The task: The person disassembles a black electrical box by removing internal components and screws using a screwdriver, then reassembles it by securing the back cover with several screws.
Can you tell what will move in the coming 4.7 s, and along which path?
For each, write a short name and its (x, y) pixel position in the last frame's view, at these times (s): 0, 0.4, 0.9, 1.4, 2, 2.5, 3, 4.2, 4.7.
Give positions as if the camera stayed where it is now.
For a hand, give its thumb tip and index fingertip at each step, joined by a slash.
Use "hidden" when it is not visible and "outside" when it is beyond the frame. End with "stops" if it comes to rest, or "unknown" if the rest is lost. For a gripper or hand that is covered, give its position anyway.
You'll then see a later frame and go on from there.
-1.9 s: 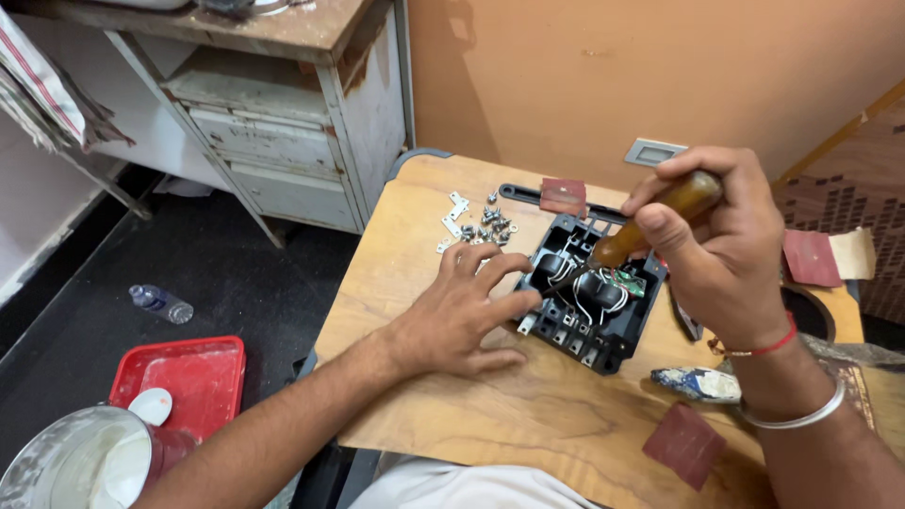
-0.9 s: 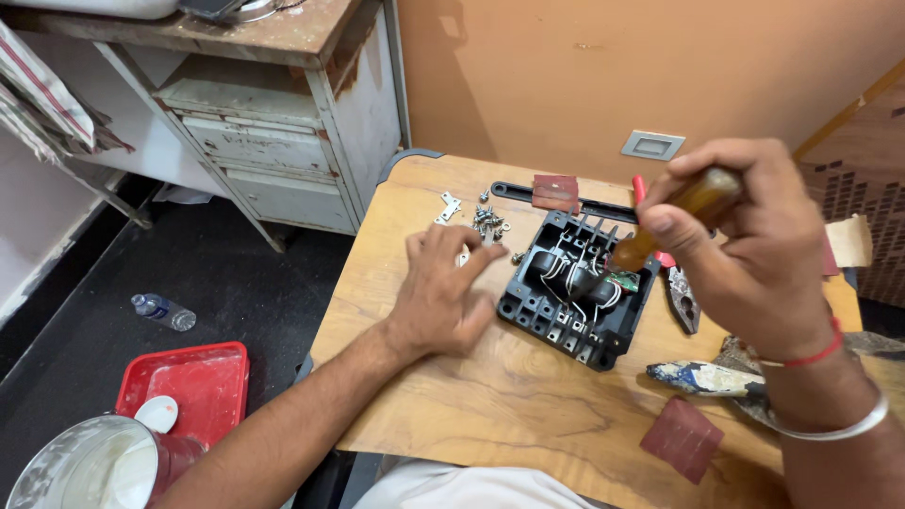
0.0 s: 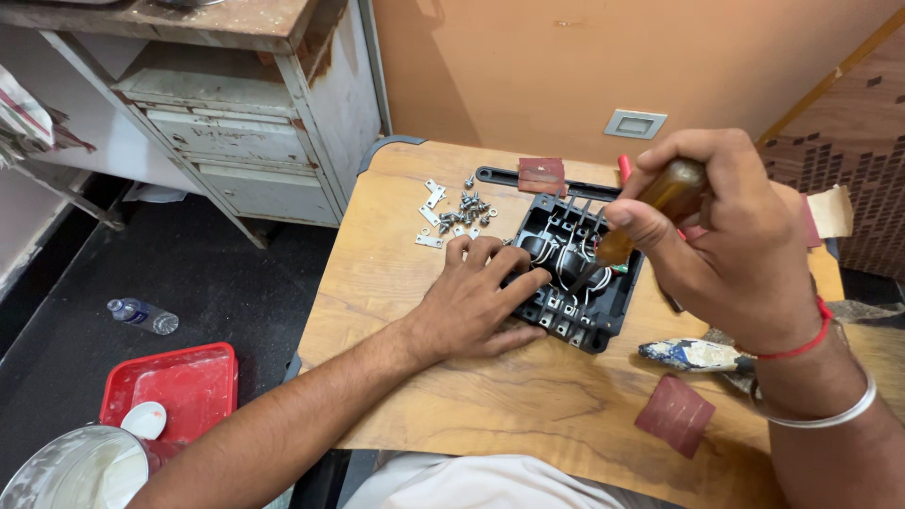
amber-handled screwdriver: (632, 230) (612, 237) (617, 226) (596, 245) (659, 212) (659, 222) (622, 240) (675, 229) (634, 245)
small metal terminal plate: (546, 320) (546, 320) (545, 317) (475, 413) (483, 385) (467, 324) (447, 247) stops
left hand: (537, 337)/(543, 276) (536, 336)/(542, 280) (535, 336)/(545, 290) (535, 335)/(548, 290) (473, 401)/(474, 384) (471, 258)/(469, 242) (565, 356)/(571, 297) (473, 234)/(471, 218) (575, 355)/(589, 334)
right hand: (609, 207)/(658, 160) (589, 215)/(630, 173) (604, 192)/(636, 160) (572, 220)/(613, 173) (659, 164)/(716, 120) (647, 181)/(693, 136) (597, 212)/(640, 171) (684, 173)/(729, 142) (604, 210)/(643, 165)

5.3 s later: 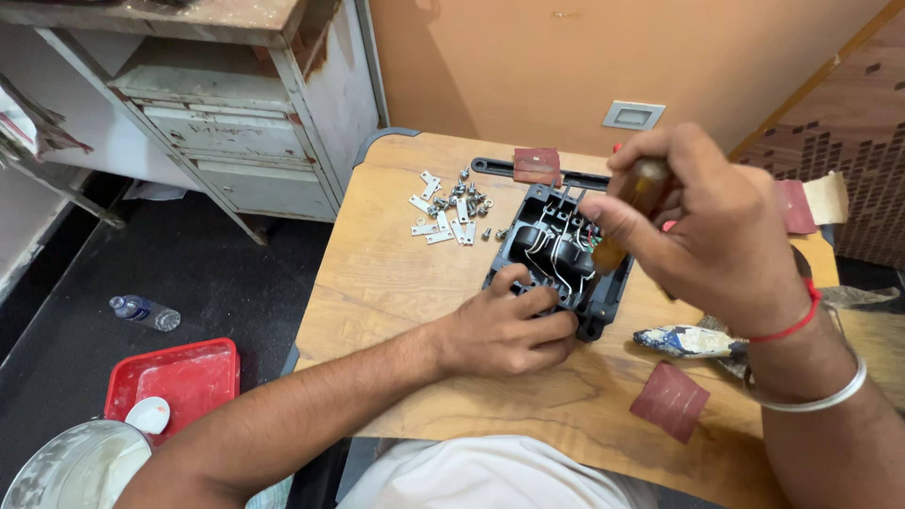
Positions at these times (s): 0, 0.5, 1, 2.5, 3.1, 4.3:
black electrical box: (561, 262) (561, 266) (568, 266) (592, 225) (531, 144) (386, 102)
amber-handled screwdriver: (617, 240) (678, 207) (735, 183) (711, 188) (644, 244) (650, 272)
left hand: (559, 348)/(562, 349) (457, 197)/(462, 191) (541, 296)/(542, 211) (524, 280)/(548, 249) (515, 210)/(509, 169) (376, 145)/(377, 128)
right hand: (588, 206)/(625, 160) (672, 144)/(721, 106) (769, 109)/(794, 86) (644, 233)/(633, 170) (610, 154)/(608, 165) (570, 355)/(544, 335)

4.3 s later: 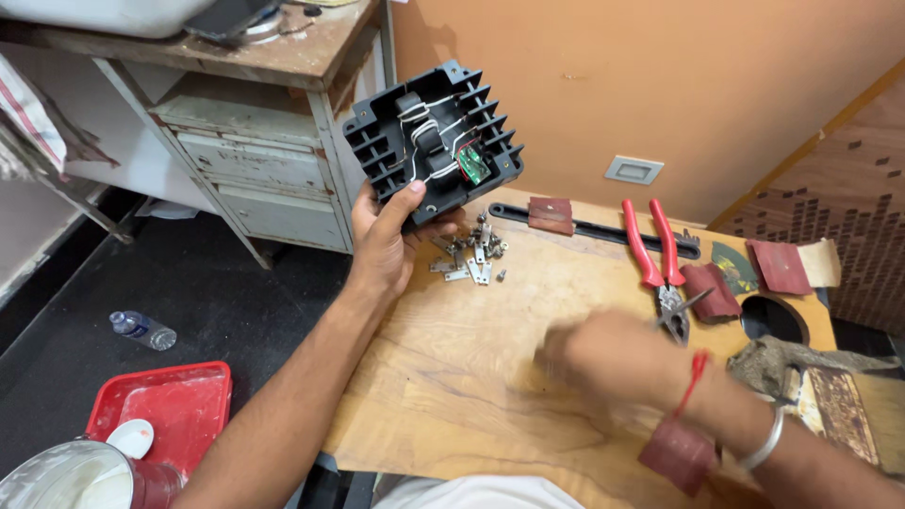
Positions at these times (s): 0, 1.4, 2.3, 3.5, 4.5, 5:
black electrical box: (433, 146) (511, 184) (504, 215) (645, 111) (560, 188) (528, 236)
amber-handled screwdriver: (665, 317) (616, 198) (672, 225) (697, 274) (674, 314) (664, 332)
left hand: (416, 181)/(414, 165) (489, 243)/(481, 192) (495, 171)/(481, 193) (510, 74)/(521, 101) (512, 219)/(507, 177) (489, 233)/(485, 196)
right hand: (584, 394)/(558, 372) (561, 221)/(579, 175) (607, 244)/(633, 163) (721, 161)/(697, 173) (605, 236)/(624, 183) (598, 252)/(585, 219)

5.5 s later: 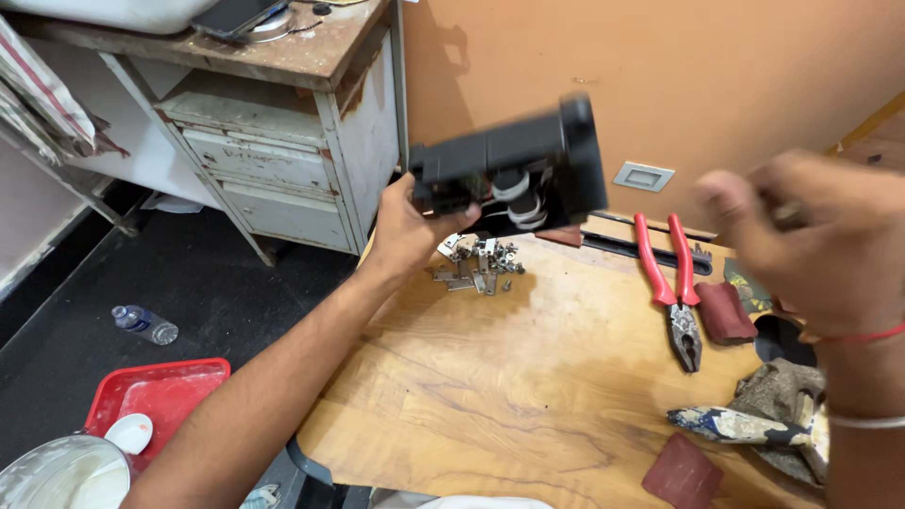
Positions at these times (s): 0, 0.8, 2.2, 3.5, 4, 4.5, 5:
black electrical box: (509, 173) (548, 209) (547, 185) (515, 186) (446, 150) (507, 163) (601, 316)
amber-handled screwdriver: (771, 215) (708, 203) (714, 188) (587, 230) (629, 254) (763, 226) (819, 281)
left hand: (478, 212)/(465, 181) (504, 231)/(492, 189) (509, 191)/(512, 180) (492, 192)/(485, 179) (421, 158)/(421, 150) (483, 196)/(464, 165) (564, 354)/(589, 349)
right hand: (704, 209)/(726, 196) (660, 199)/(694, 196) (646, 160)/(660, 160) (551, 222)/(558, 215) (523, 269)/(540, 264) (686, 206)/(692, 195) outside/(876, 230)

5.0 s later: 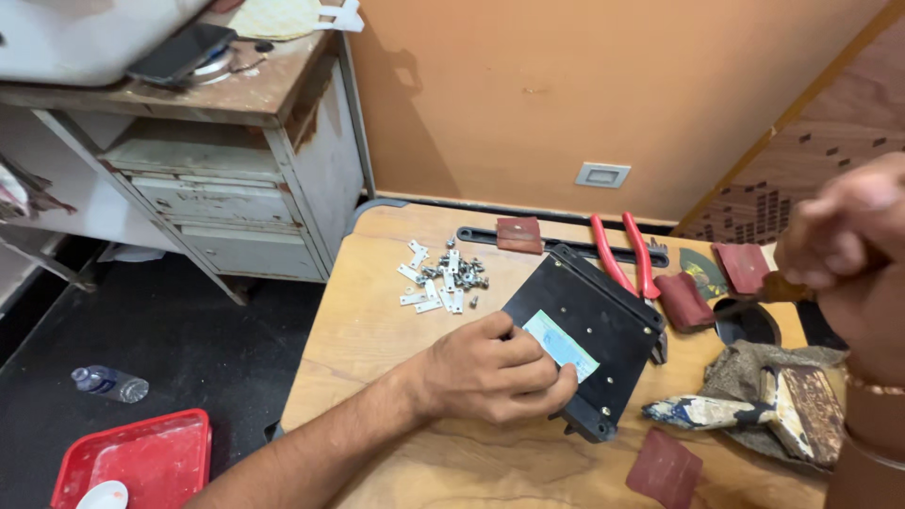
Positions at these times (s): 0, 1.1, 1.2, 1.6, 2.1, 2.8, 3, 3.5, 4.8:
black electrical box: (580, 339) (594, 371) (595, 373) (583, 372) stops
amber-handled screwdriver: (781, 287) (694, 309) (691, 313) (681, 336) (681, 351) (671, 328) (656, 329) (659, 341) (660, 345)
left hand: (548, 380)/(571, 374) (585, 435)/(574, 360) (589, 418)/(575, 336) (546, 338)/(529, 292) (549, 334)/(533, 295) (556, 335)/(544, 295) (556, 335)/(549, 294) (558, 335)/(550, 296) (578, 382)/(584, 367)
right hand: (860, 208)/(825, 235) (807, 229)/(766, 267) (807, 235)/(765, 271) (797, 275)/(759, 300) (797, 308)/(771, 325) (771, 242)/(713, 263) (717, 256)/(660, 289) (649, 289)/(678, 273) (666, 324)/(681, 283)

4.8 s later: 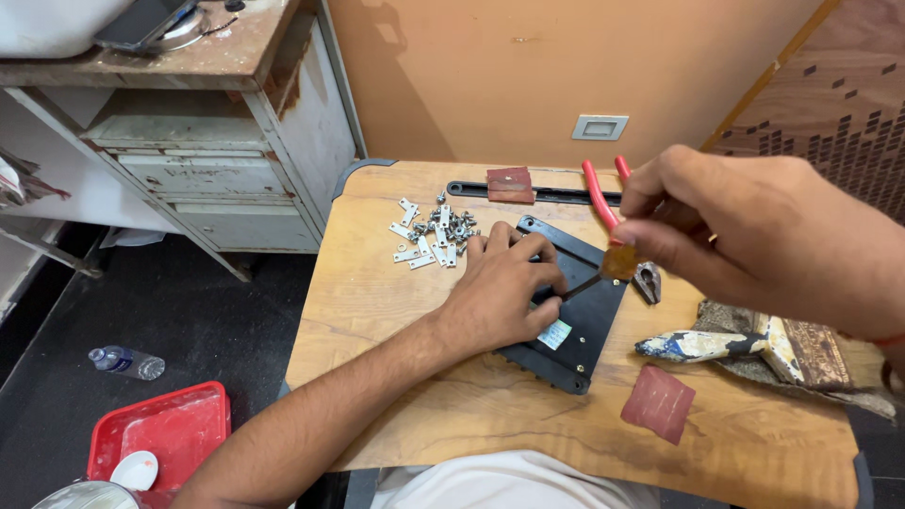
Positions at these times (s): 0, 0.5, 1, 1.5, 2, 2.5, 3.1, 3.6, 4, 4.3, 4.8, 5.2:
black electrical box: (560, 304) (562, 300) (563, 300) (561, 299) (559, 300) (557, 301) (554, 301) (559, 312) (547, 280) (537, 258) stops
amber-handled screwdriver: (621, 260) (618, 254) (623, 246) (614, 241) (621, 250) (638, 199) (601, 204) (629, 209) (652, 194) (609, 177) (597, 183) (580, 193)
left hand: (550, 312)/(556, 297) (560, 307)/(559, 292) (557, 328)/(554, 268) (563, 347)/(552, 261) (557, 339)/(550, 263) (543, 315)/(538, 244) (544, 313)/(492, 249) (549, 309)/(529, 274) (513, 272)/(508, 245) (498, 260)/(488, 233) stops
right hand: (626, 238)/(640, 197) (624, 234)/(642, 194) (641, 220)/(690, 190) (613, 225)/(624, 170) (633, 255)/(639, 195) (677, 170)/(687, 92) (615, 178)/(642, 113) (658, 159)/(701, 98) (697, 146)/(751, 83) (643, 139)/(688, 81) (627, 144)/(663, 93) (591, 163)/(630, 106)

